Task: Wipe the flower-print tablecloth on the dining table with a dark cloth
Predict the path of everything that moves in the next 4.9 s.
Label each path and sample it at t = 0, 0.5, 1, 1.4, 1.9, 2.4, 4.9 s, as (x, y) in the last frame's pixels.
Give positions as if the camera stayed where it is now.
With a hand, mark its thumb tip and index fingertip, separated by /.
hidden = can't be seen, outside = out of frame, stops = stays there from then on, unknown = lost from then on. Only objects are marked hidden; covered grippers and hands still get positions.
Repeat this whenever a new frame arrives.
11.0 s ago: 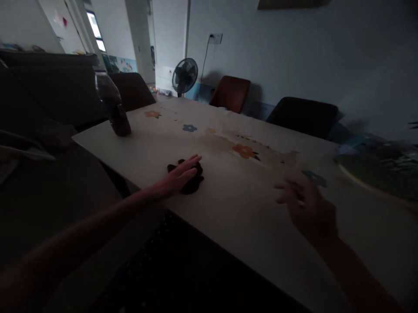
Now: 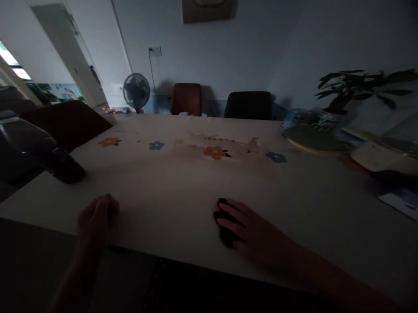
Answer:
dark wiping cloth: (228, 223) (174, 209) (123, 185) (130, 183) (140, 149) (148, 139) (107, 188)
right hand: (231, 237)/(215, 219) (173, 228)/(165, 211) unknown

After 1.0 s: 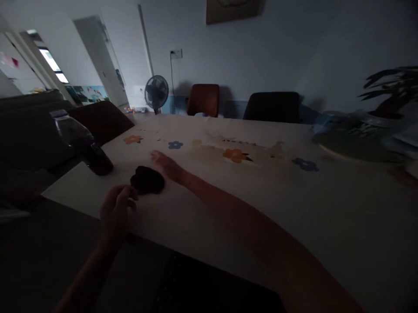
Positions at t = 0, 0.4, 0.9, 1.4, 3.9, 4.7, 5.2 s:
dark wiping cloth: (148, 180) (151, 179) (160, 147) (168, 138) (131, 182) (163, 172) (171, 140)
left hand: (129, 187)/(134, 191) (158, 180)/(153, 168) (168, 147)/(163, 143) (175, 140)/(173, 136) (135, 192)/(138, 183) (172, 180)/(170, 165) (180, 141)/(173, 135)

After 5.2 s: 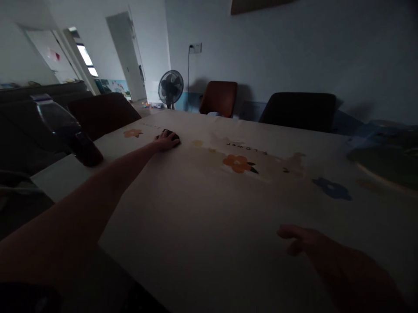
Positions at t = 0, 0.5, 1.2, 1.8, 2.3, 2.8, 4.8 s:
dark wiping cloth: (170, 138) (166, 139) (247, 221) (207, 214) (178, 209) hidden (168, 222)
left hand: (179, 140)/(174, 134) (172, 145)/(174, 146) (256, 257)/(264, 225) unknown
right hand: (301, 236)/(277, 233) (306, 234)/(277, 233) (322, 252)/(283, 236) unknown

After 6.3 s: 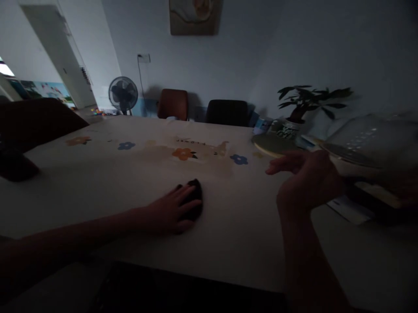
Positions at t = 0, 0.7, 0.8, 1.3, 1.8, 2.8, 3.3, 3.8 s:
dark wiping cloth: (191, 200) (261, 198) (245, 202) (212, 201) (145, 175) (208, 177) (240, 178) (200, 170)
left hand: (189, 223)/(199, 202) (271, 218)/(273, 199) (252, 224)/(256, 203) (141, 180)/(134, 191) (134, 214)/(124, 220) unknown
right hand: (310, 155)/(279, 156) (271, 161)/(265, 165) (248, 170)/(245, 171) (197, 206)/(204, 190) (132, 187)/(128, 178) unknown

